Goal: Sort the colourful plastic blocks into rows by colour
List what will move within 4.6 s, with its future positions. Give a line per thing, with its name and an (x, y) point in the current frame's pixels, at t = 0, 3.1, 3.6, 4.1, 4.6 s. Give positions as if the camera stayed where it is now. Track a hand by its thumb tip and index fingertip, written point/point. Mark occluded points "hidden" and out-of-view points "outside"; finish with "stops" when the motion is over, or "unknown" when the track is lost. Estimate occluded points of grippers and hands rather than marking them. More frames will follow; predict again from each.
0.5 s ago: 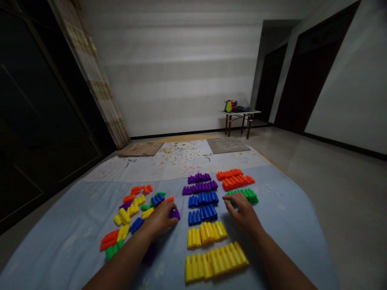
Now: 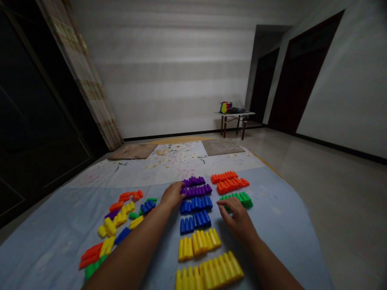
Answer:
purple block: (183, 191) (179, 198) stops
purple block: hidden (120, 265) (120, 265) (120, 265) (126, 259)
right hand: (222, 208)/(217, 205) (219, 212)/(215, 210) (219, 213)/(215, 210) stops

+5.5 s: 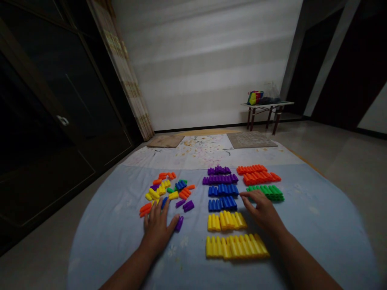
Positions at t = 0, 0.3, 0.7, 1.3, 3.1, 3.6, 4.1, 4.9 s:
blue block: (180, 185) (180, 185) (182, 186) (211, 202) stops
left hand: (175, 216)/(168, 201) (189, 197)/(186, 187) (182, 189)/(183, 182) (209, 209)/(215, 193) unknown

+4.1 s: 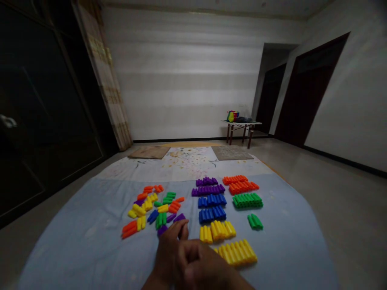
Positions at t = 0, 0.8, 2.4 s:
orange block: (129, 230) (129, 230) (146, 211)
left hand: (187, 227)/(189, 222) (180, 226)/(185, 220) (151, 213)/(145, 205)

